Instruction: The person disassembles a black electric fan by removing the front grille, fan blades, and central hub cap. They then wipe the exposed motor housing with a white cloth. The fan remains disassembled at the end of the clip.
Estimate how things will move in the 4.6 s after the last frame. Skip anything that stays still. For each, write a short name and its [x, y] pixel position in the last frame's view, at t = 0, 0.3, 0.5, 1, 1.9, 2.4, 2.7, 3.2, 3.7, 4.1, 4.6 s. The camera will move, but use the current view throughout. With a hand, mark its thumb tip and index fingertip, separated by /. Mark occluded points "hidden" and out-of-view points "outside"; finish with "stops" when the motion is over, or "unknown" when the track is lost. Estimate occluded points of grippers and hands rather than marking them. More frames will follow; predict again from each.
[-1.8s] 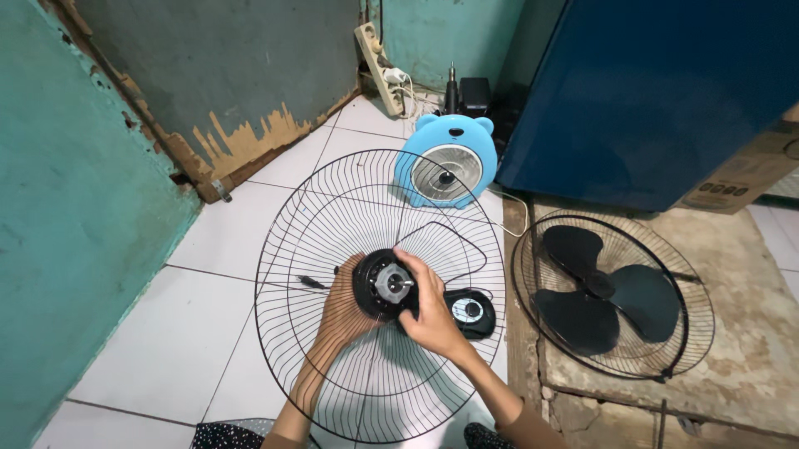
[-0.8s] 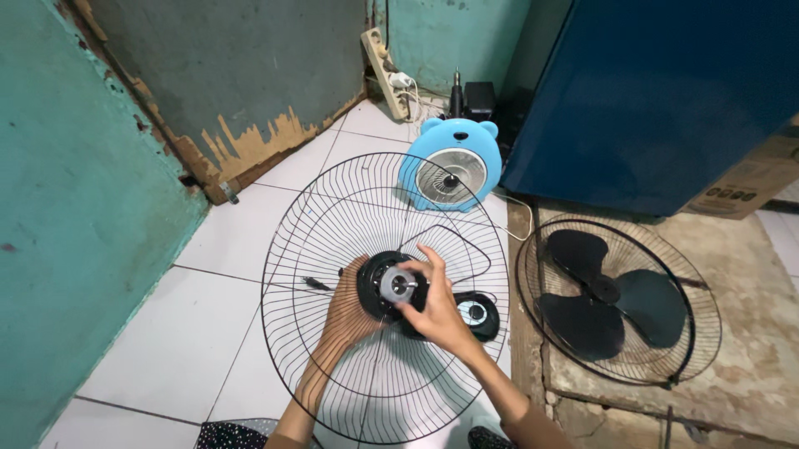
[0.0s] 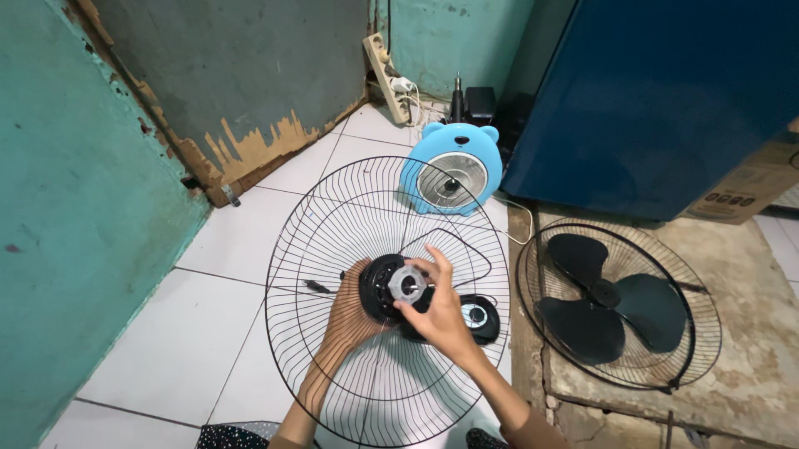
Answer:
black wire fan grille: [387, 297] [383, 295] [389, 295] [391, 290] [388, 294] [401, 296] [452, 273] [570, 265] [648, 285] [635, 294] [630, 299]
translucent plastic lock nut: [407, 284] [459, 265] [476, 263] [602, 302] [602, 318] stops
black fan motor and base: [388, 289] [392, 290] [397, 293] [398, 293] [399, 291] [406, 291] stops
left hand: [401, 325]/[369, 263] [398, 322]/[365, 262] [403, 320]/[372, 264] [404, 327]/[374, 265] [406, 325]/[371, 262] [410, 319]/[376, 265] [408, 322]/[385, 267] [411, 326]/[378, 264] stops
right hand: [395, 303]/[430, 244] [482, 268]/[461, 245] [505, 258]/[465, 249] [588, 301]/[623, 289] [506, 286]/[485, 290] [503, 303]/[493, 305] [513, 308]/[503, 307] [567, 320]/[562, 316] [635, 372]/[629, 368] [622, 361]/[618, 356] [615, 349]/[607, 350]

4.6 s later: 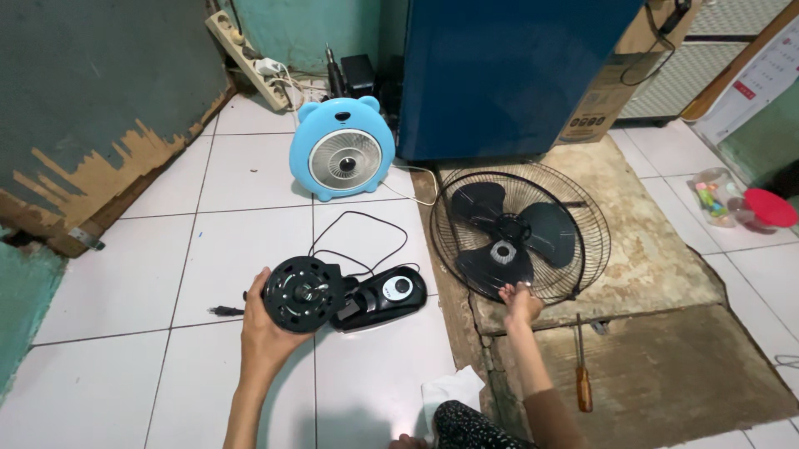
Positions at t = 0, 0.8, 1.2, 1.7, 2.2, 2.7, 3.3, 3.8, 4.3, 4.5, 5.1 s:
white cloth: [451, 390] [451, 390] [431, 404] [436, 366] [354, 280] [312, 278] [325, 315] [325, 328] [339, 287] [335, 299] [342, 293]
left hand: [322, 324]/[263, 271] [317, 324]/[261, 276] [318, 325]/[260, 277] [316, 326]/[258, 277] [314, 326]/[255, 277] [313, 323]/[256, 276] [312, 324]/[259, 276] [313, 326]/[258, 276] [315, 328]/[261, 278] [314, 325]/[261, 275] [312, 337]/[268, 273]
right hand: [520, 274]/[515, 277] [417, 437]/[428, 410] [430, 415]/[441, 392] [429, 353]/[422, 351] [368, 288]/[361, 269] [348, 283]/[318, 273] [356, 318]/[331, 303] [356, 334]/[330, 312] [364, 303]/[343, 276] [367, 313]/[338, 284] [334, 318]/[330, 276]

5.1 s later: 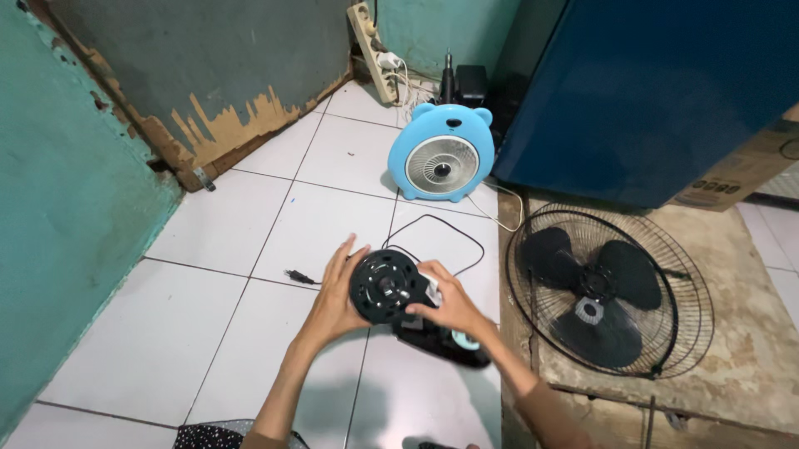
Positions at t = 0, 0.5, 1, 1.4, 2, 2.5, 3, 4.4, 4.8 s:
black fan motor and base: [386, 287] [394, 277] [391, 290] [398, 292] stops
white cloth: [433, 292] [430, 306] [434, 285] [419, 322] [428, 293] [417, 269] [421, 273] [370, 269] [398, 249]
left hand: [382, 322]/[363, 250] [417, 327]/[371, 283] [432, 337]/[385, 301] [431, 345]/[420, 319] [433, 352]/[407, 311] [432, 355]/[380, 311] [428, 356]/[372, 310] stops
right hand: [406, 311]/[412, 270] [409, 309]/[425, 287] [433, 310]/[425, 280] [433, 345]/[416, 325] [439, 314]/[419, 290] [432, 294]/[411, 268] [450, 295]/[417, 276] [397, 281]/[359, 284] [425, 259]/[385, 263]

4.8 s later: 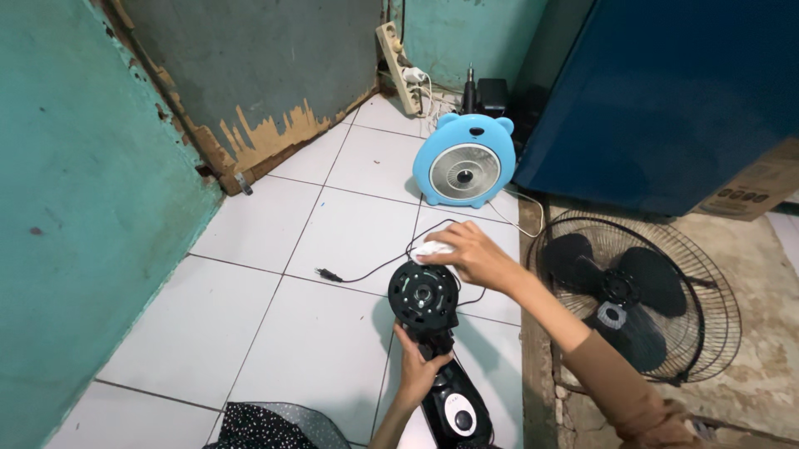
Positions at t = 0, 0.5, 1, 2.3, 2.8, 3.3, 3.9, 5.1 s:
white cloth: [431, 251] [389, 291] [376, 275] [375, 282] [403, 260] [418, 255] [455, 274] [438, 320]
left hand: [451, 356]/[404, 311] [449, 351]/[397, 313] [448, 354]/[399, 310] [450, 353]/[400, 313] [450, 355]/[402, 310] [451, 355]/[406, 309] [452, 356]/[405, 309] [447, 339]/[398, 292]
right hand: [456, 261]/[419, 262] [418, 289]/[396, 309] [409, 268]/[394, 286] [397, 288]/[396, 287] [431, 272]/[407, 276] [439, 271]/[421, 266] [467, 296]/[451, 281] [446, 338]/[444, 325]

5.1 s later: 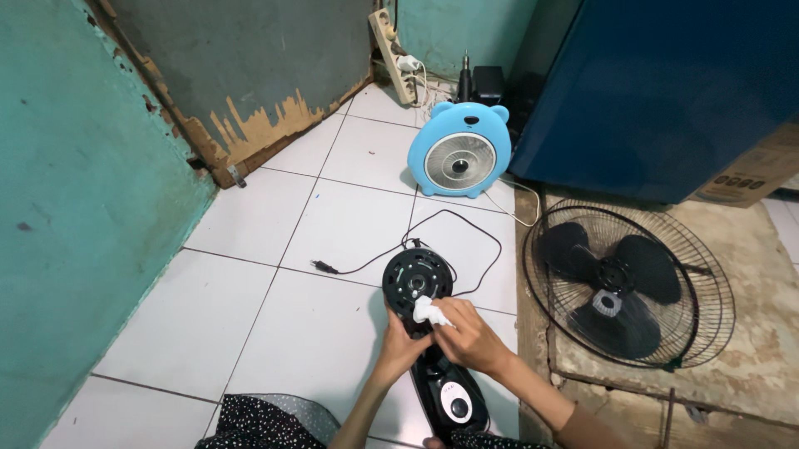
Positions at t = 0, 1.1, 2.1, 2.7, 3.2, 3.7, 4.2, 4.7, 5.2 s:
white cloth: [429, 312] [476, 282] [416, 269] [434, 300] [387, 279] [411, 308] [395, 304] [386, 301] [402, 261]
left hand: [440, 330]/[390, 284] [442, 330]/[392, 286] [440, 328]/[394, 284] [439, 328]/[396, 283] [439, 334]/[402, 296] [430, 324]/[392, 288] [424, 322]/[414, 302] [439, 334]/[396, 302] [444, 331]/[387, 286]
right hand: [438, 329]/[436, 317] [465, 287]/[473, 277] [435, 286]/[404, 276] [443, 322]/[437, 303] [436, 325]/[381, 279] [408, 340]/[405, 307] [411, 341]/[399, 316] [389, 341]/[387, 317] [413, 268]/[411, 268]

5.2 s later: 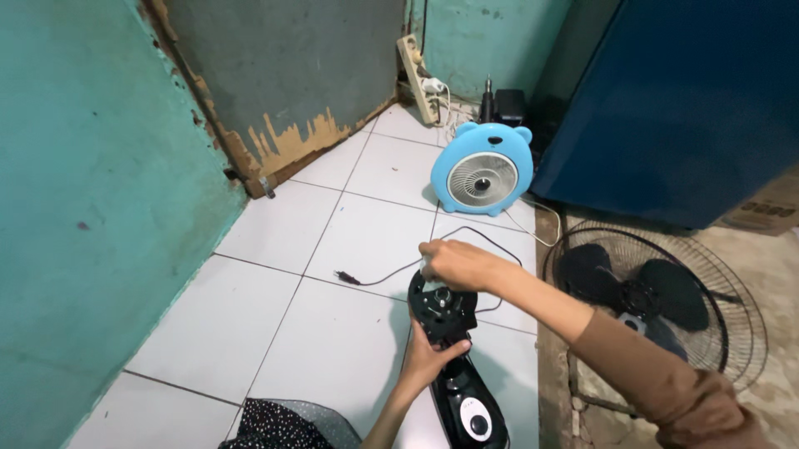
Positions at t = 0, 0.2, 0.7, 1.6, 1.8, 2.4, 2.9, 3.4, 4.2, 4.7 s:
black fan motor and base: [442, 306] [440, 307] [440, 307] [441, 300] [440, 299] [437, 317] [445, 285] [441, 275] [442, 292] [450, 296]
white cloth: [428, 271] hidden hidden [438, 259] [457, 255] [441, 290] hidden hidden [450, 276] [457, 270]
left hand: [466, 343]/[410, 296] [465, 344]/[420, 299] [464, 343]/[414, 295] [463, 343]/[412, 296] [464, 341]/[414, 296] [288, 118]/[303, 86] [208, 77]/[222, 46] [175, 34]/outside [335, 248]/[333, 197] [444, 353]/[414, 266]
right hand: [439, 278]/[436, 278] [439, 281]/[437, 282] [434, 281]/[433, 279] [453, 271]/[442, 264] [463, 271]/[459, 257] [444, 288]/[431, 273] [424, 278]/[418, 266] [428, 275]/[418, 261] [464, 278]/[444, 258] [459, 280]/[445, 254]

